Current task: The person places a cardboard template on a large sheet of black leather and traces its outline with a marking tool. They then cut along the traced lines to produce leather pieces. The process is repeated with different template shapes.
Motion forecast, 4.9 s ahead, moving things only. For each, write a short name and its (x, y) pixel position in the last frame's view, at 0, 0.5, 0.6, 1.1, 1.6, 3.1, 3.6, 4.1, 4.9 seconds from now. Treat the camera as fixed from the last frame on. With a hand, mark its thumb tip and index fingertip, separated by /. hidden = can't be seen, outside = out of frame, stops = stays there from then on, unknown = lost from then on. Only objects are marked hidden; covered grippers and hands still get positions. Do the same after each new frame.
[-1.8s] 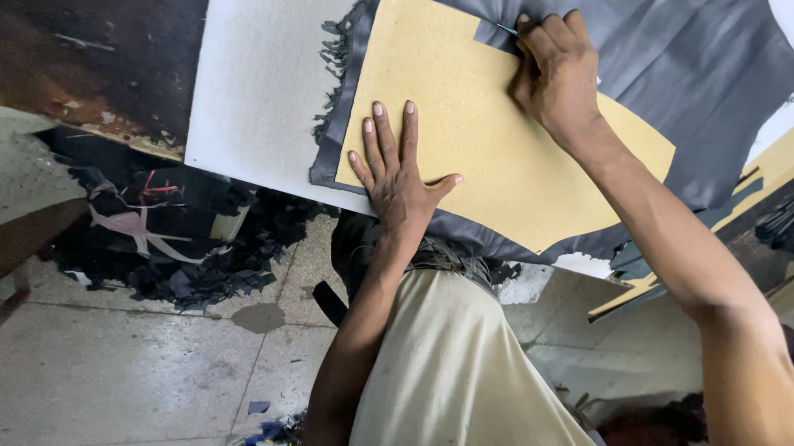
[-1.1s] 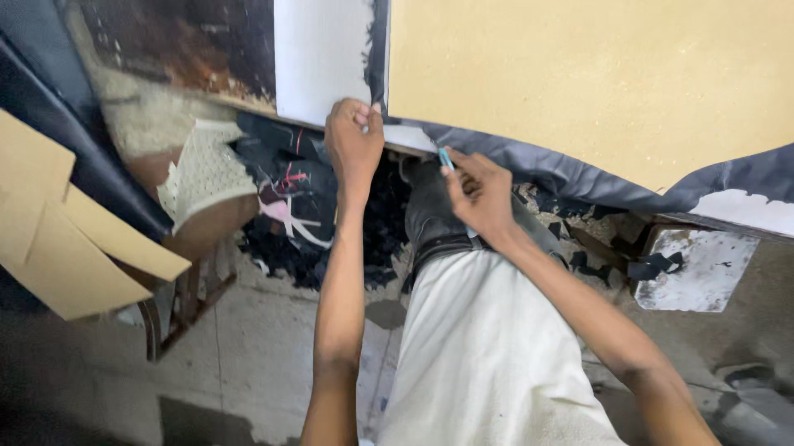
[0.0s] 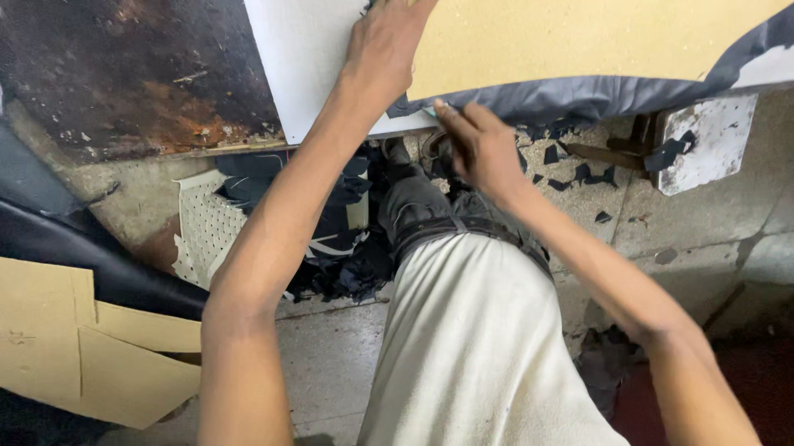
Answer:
teal utility knife: (432, 111) (510, 97) (510, 95) (629, 85) (745, 76) (723, 163) outside outside (543, 51)
right hand: (452, 139)/(433, 106) (452, 127)/(425, 98) (450, 123)/(425, 100) (686, 108)/(666, 75) (753, 94)/(751, 70) (739, 161)/(721, 149) (754, 6)/outside outside (544, 63)/(539, 11)

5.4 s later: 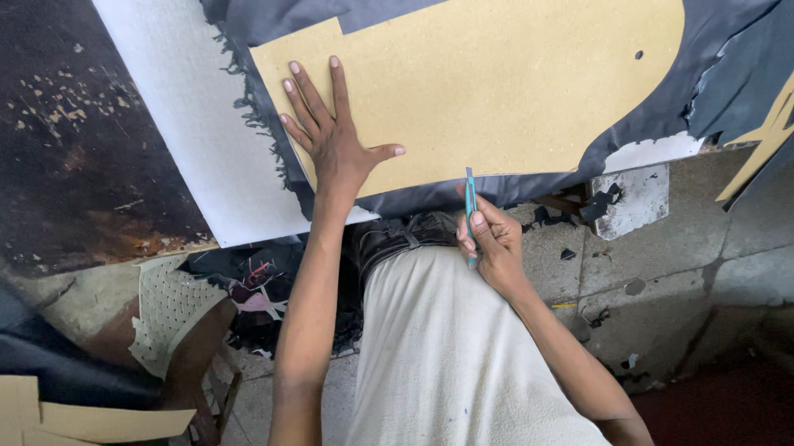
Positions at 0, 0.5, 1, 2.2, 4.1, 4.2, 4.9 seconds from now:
teal utility knife: (470, 213) (491, 225) (457, 170) (356, 53) hidden hidden (560, 170)
left hand: (407, 153)/(331, 64) (393, 155)/(317, 63) (405, 153)/(323, 63) (410, 157)/(345, 72) (535, 147)/(616, 62) (534, 146)/(612, 63) (530, 145)/(515, 101)
right hand: (474, 217)/(460, 187) (499, 238)/(482, 197) (467, 187)/(447, 140) (363, 69)/(359, 54) (659, 68)/(660, 67) (664, 83)/(663, 71) (553, 188)/(566, 169)

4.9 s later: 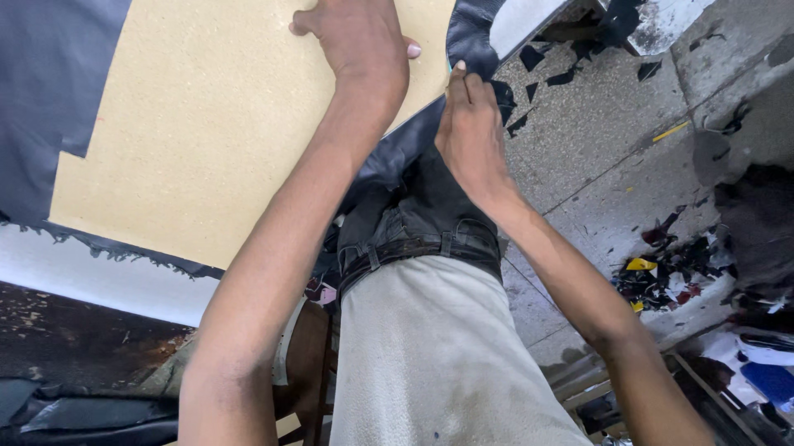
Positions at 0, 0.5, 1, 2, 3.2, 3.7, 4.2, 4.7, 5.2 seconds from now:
teal utility knife: (450, 68) (467, 95) (449, 14) hidden outside outside outside outside outside
large curved cardboard template: (236, 118) (236, 118) (275, 79) (133, 381) hidden hidden hidden hidden hidden
shiny black leather panel: hidden hidden hidden (322, 19) outside (331, 31) (347, 8) (318, 37) (291, 3)
grey-backed leather panel: hidden hidden hidden hidden hidden hidden outside outside (219, 181)
left hand: (411, 49)/(351, 12) (260, 84)/(224, 73) (177, 213)/(168, 231) outside (211, 242)/(177, 220) (184, 257)/(188, 245) outside outside (222, 203)/(188, 181)
right hand: (455, 96)/(457, 61) (480, 121)/(473, 89) (419, 55)/(429, 11) (436, 19)/outside outside outside outside outside outside

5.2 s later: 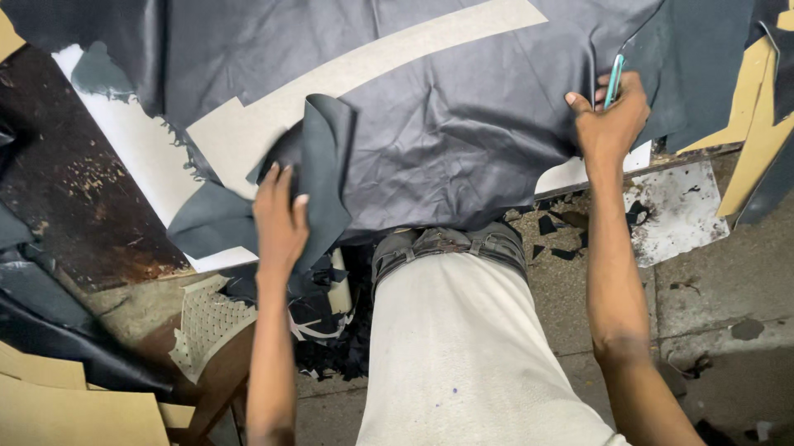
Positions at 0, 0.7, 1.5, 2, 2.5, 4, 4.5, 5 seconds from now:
teal utility knife: (613, 82) (517, 90) (663, 101) (648, 74) (466, 149) (612, 46) (447, 130) outside
shiny black leather panel: (453, 130) (453, 130) (453, 130) (453, 130) (453, 130) (426, 137) (354, 165) (469, 68)
grey-backed leather panel: (304, 180) (385, 169) (442, 174) (393, 164) (323, 181) (431, 134) (366, 161) (473, 68)
left hand: (296, 194)/(285, 168) (338, 163)/(338, 141) (306, 222)/(258, 201) (263, 189)/(275, 198) (207, 234)/(222, 209) (300, 190)/(275, 193) (308, 192)/(282, 187) (262, 196)/(262, 197)
right hand: (570, 99)/(602, 90) (490, 89)/(507, 86) (630, 113)/(635, 95) (609, 49)/(615, 57) (465, 165)/(458, 157) (564, 67)/(601, 59) (409, 143)/(438, 125) (537, 16)/(543, 2)

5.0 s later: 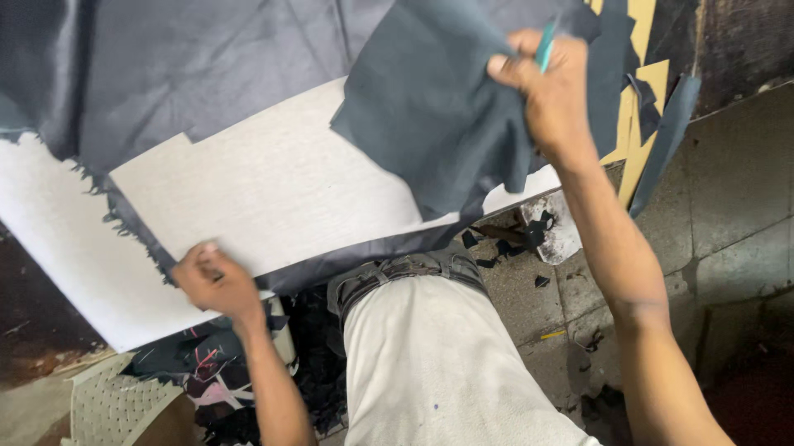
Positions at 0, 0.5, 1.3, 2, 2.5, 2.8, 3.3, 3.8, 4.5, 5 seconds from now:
teal utility knife: (546, 45) (358, 99) (128, 165) (452, 215) (440, 133) (526, 127) (480, 165) (468, 158) (451, 148) (456, 151)
large black leather sheet: (223, 62) (223, 62) (223, 62) (514, 85) (525, 91) (474, 150) (427, 192) (271, 123) (350, 187) (337, 198)
shiny black leather panel: (434, 105) outside hidden hidden hidden hidden hidden hidden hidden hidden
grey-backed leather panel: (434, 105) outside hidden hidden hidden hidden hidden hidden hidden hidden
small ragged leather scrap: hidden hidden (112, 209) (169, 244) outside outside outside outside hidden hidden
left hand: (204, 244)/(203, 245) (137, 241)/(142, 252) (157, 223)/(165, 233) (232, 272)/(230, 278) (115, 213)/(86, 209) (332, 256)/(323, 259) (253, 239)/(219, 251) (144, 142)/(147, 152) (206, 217)/(207, 226) (227, 230)/(182, 233)
right hand: (502, 66)/(506, 55) outside (165, 164)/(133, 157) (447, 237)/(452, 214) (435, 154)/(439, 138) (501, 137)/(505, 133) (473, 170)/(472, 188) unknown

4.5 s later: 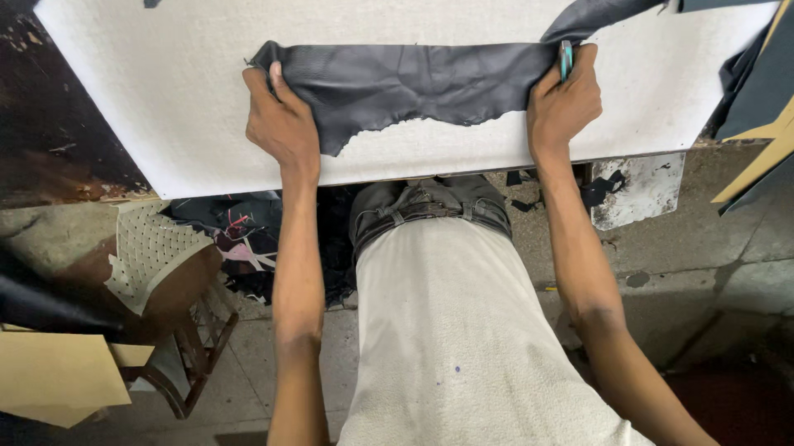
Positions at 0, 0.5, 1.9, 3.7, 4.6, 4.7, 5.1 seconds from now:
teal utility knife: (566, 61) (570, 67) (711, 224) (681, 156) (549, 118) stops
large black leather sheet: (428, 81) (408, 93) (435, 112) stops
left hand: (261, 74)/(260, 85) (282, 97)/(234, 87) (414, 118)/(404, 82) (327, 112)/(301, 62) (335, 129)/(331, 79) (336, 125)/(331, 78) (336, 132)/(333, 81)
right hand: (568, 52)/(567, 69) (568, 62)/(570, 74) (787, 188)/(755, 190) (655, 92)/(674, 82) (528, 120)/(544, 95) (529, 116)/(546, 87) (530, 120)/(537, 105)

